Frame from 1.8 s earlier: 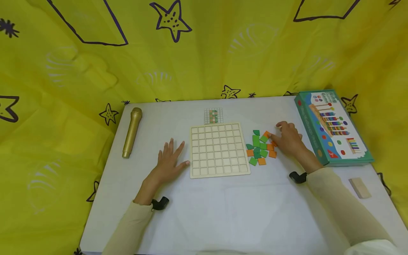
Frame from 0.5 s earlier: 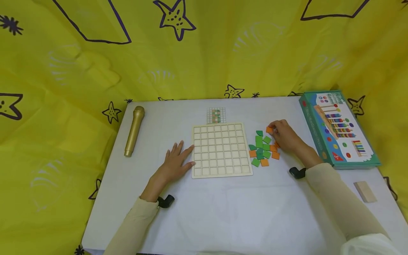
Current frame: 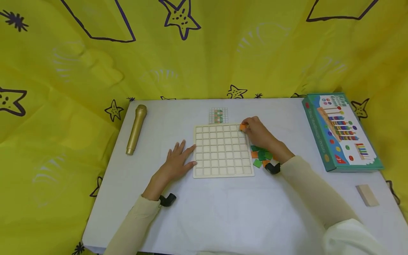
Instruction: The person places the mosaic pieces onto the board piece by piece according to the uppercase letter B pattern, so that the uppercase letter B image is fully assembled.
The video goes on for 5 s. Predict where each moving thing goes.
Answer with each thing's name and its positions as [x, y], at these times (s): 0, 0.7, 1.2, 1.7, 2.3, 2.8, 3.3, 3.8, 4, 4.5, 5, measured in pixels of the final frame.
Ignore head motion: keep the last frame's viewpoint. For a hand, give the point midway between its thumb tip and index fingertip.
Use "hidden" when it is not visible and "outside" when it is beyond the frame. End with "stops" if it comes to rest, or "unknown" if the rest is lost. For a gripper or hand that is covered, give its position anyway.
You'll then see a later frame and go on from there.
orange square tile: [243, 127] [214, 135] stops
light green square tile: [269, 141] [269, 141] [269, 141] [270, 140] [270, 139] [272, 136] [272, 133] [261, 126] [249, 127] [227, 133] [220, 135]
right hand: [246, 126] [216, 135] [216, 136] [256, 128] [276, 138] [276, 136] [275, 134] [264, 125] [253, 126] [230, 132] [223, 135]

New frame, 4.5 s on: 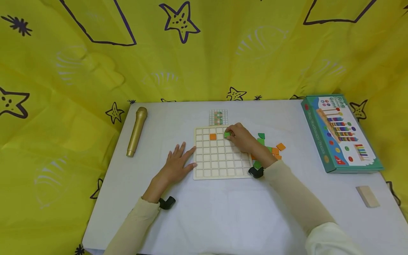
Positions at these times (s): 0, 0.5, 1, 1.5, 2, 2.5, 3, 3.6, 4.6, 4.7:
right hand: [229, 134] [223, 137] [224, 138] [256, 131] [263, 132] [267, 131] [264, 131] [272, 130] [269, 131] [267, 130]

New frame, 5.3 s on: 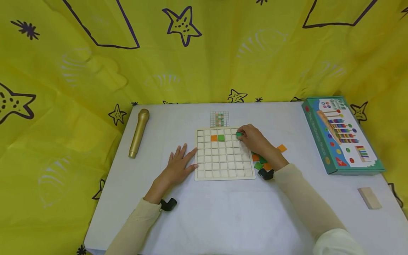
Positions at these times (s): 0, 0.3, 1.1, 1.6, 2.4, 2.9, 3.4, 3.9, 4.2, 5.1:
dark green quarter-circle tile: [239, 135] [231, 137] [228, 138] stops
light green square tile: [262, 141] [262, 141] [262, 141] [262, 141] [262, 138] [260, 138] [240, 136] [218, 144] [216, 145] [214, 145]
right hand: [241, 134] [233, 137] [230, 139] [257, 134] [265, 138] [262, 138] [244, 135] [220, 144] [219, 146] [234, 144]

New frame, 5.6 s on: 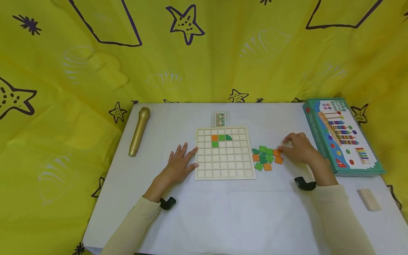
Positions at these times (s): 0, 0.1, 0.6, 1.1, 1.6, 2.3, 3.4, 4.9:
orange square tile: [280, 148] [282, 149] [283, 144] [278, 142] [261, 136] [230, 144] stops
right hand: [285, 146] [289, 149] [287, 145] [283, 142] [264, 136] [233, 144] [242, 142] [283, 146]

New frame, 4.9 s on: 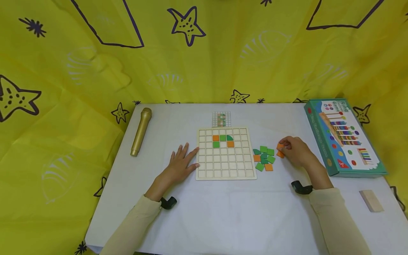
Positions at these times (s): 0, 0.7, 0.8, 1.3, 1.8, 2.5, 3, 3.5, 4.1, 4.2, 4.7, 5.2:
orange square tile: [280, 147] [279, 142] [278, 142] [271, 139] [253, 138] [219, 152] stops
right hand: [284, 147] [282, 142] [281, 142] [275, 139] [256, 137] [222, 152] [217, 156] [219, 154] [236, 148] [246, 146] [265, 142] [263, 141]

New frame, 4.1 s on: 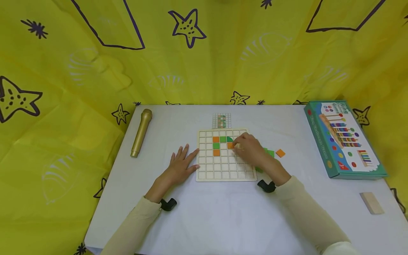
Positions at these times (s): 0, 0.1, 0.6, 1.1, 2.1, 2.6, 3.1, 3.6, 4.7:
light green square tile: hidden hidden hidden [261, 143] [236, 148] [224, 153] stops
right hand: [236, 149] [246, 147] [265, 143] [263, 143] [239, 148] [227, 154] [227, 155] [243, 150] [259, 146]

